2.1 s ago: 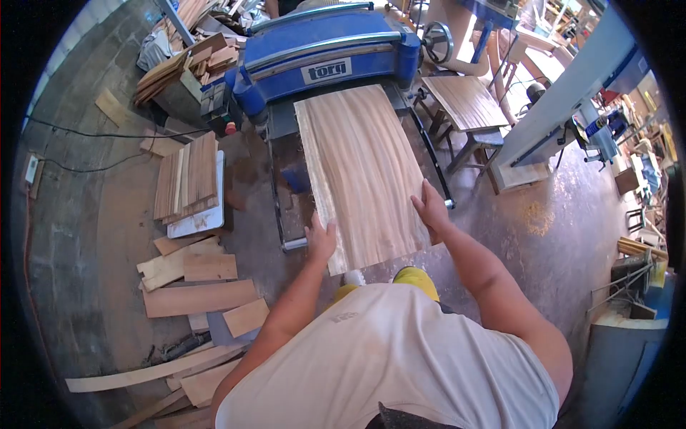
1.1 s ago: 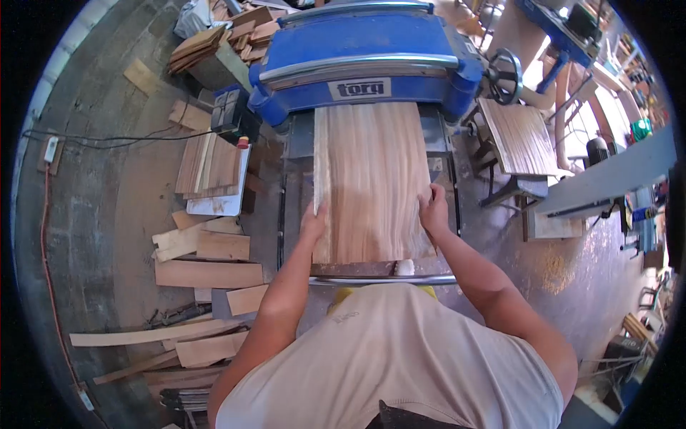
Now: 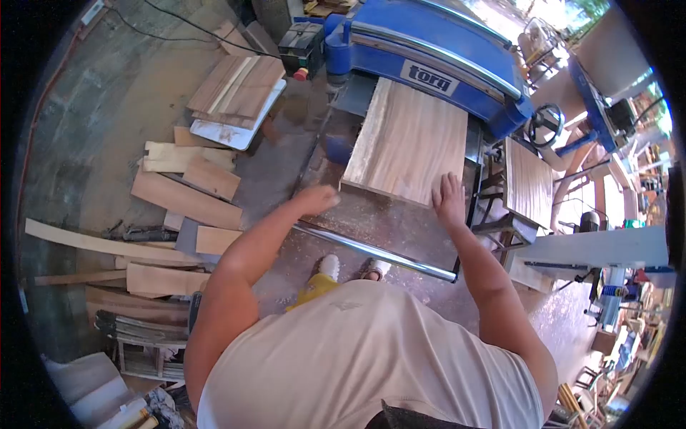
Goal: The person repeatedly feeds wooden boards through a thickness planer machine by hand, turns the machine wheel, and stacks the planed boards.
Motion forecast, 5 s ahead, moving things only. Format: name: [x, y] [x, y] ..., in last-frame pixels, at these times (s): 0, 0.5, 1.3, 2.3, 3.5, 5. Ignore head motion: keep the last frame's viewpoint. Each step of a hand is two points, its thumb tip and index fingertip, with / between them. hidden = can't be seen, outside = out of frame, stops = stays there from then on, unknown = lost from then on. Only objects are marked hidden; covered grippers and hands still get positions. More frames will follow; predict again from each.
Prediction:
striped wooden board with pale edge: [412, 139] [423, 124] [423, 124] [423, 124] [423, 124] hidden
left hand: [336, 201]/[330, 195] [318, 216]/[312, 219] [319, 217]/[315, 216] [335, 223]/[326, 224] [402, 239]/[393, 240] [521, 272]/[512, 263]
right hand: [437, 192]/[447, 176] [418, 278]/[423, 259] [428, 273]/[428, 267] [426, 268]/[426, 265] [435, 277]/[433, 265] [446, 258]/[446, 253]

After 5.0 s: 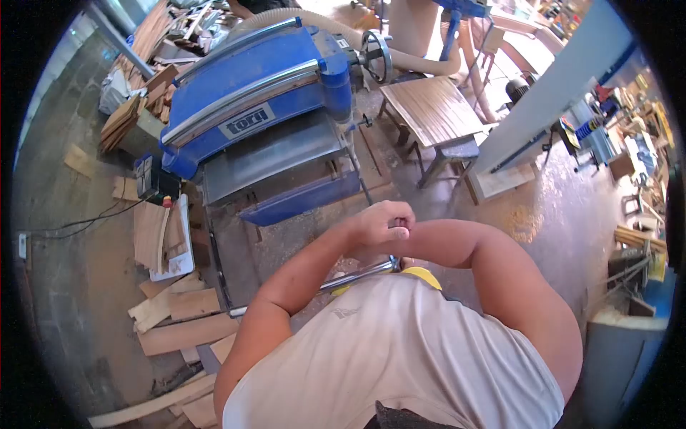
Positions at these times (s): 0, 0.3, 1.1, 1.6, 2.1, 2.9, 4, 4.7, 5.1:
left hand: [410, 238]/[408, 227] [403, 179]/[394, 172] [370, 274]/[364, 273] [371, 277]/[366, 277] [370, 279]/[364, 277] [371, 279]/[365, 277] [371, 283]/[368, 278] [373, 278]/[367, 274] [326, 309]/[320, 302]
right hand: [368, 255]/[367, 249] [395, 182]/[391, 179] [389, 53]/[380, 38] [389, 54]/[382, 37] [389, 52]/[382, 36] [393, 74]/[386, 58] [397, 90]/[387, 65] [395, 98]/[392, 72] [415, 188]/[416, 165]

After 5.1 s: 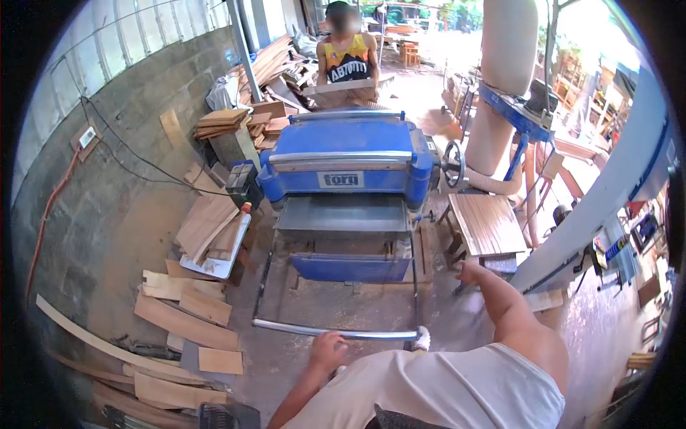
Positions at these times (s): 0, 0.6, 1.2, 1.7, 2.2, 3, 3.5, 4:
left hand: [347, 350]/[343, 342] [311, 323]/[301, 327] [312, 323]/[306, 323] [367, 292]/[373, 296] [469, 332]/[475, 337] [470, 327]/[479, 328] [379, 359]/[397, 346] [474, 280]/[472, 276]
right hand: [454, 280]/[460, 263] [450, 179]/[461, 176] [457, 167]/[461, 168] [461, 171]/[465, 172] [458, 168]/[464, 168] [455, 171]/[460, 167] [472, 347]/[475, 344] [503, 306]/[505, 304]

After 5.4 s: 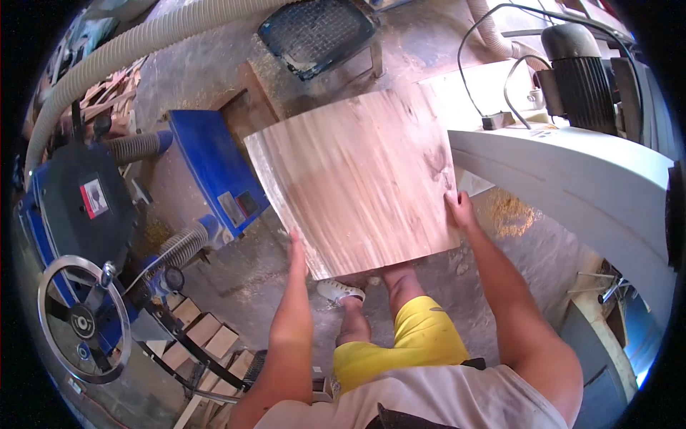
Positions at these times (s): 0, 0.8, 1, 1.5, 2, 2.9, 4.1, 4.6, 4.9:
wide wooden board with dark knot: [356, 182] [328, 367] [286, 398] [194, 374] [162, 354] [146, 365] [135, 375] [129, 385] [129, 385]
left hand: [293, 231]/[300, 233] [279, 412]/[285, 399] [247, 426]/[254, 415] [188, 398]/[196, 385] [165, 376]/[173, 367] [163, 368]/[168, 360] [180, 377]/[169, 374] [180, 377]/[179, 374] [180, 375]/[179, 372]
right hand: [444, 196]/[451, 199] [437, 396]/[436, 379] [386, 428]/[387, 413] [240, 403]/[249, 393] [198, 373]/[215, 362] [200, 383]/[171, 378] [177, 361]/[148, 355] [195, 378]/[174, 374] [223, 380]/[224, 373]

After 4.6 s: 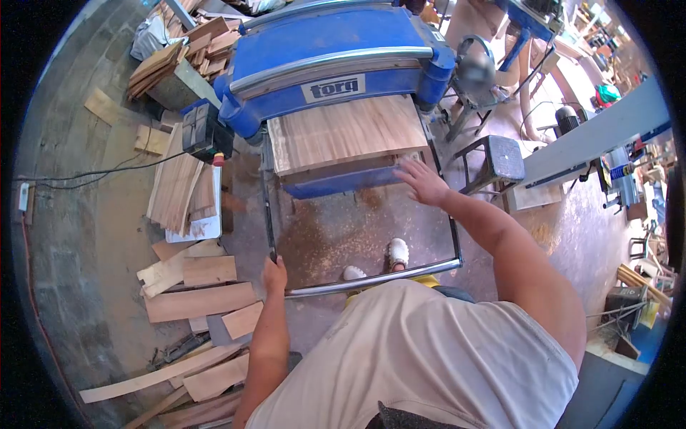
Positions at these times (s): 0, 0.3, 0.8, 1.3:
right hand: [408, 194]/[397, 172] [425, 217]/[431, 207] [429, 212]/[434, 209] [429, 210]/[435, 209]

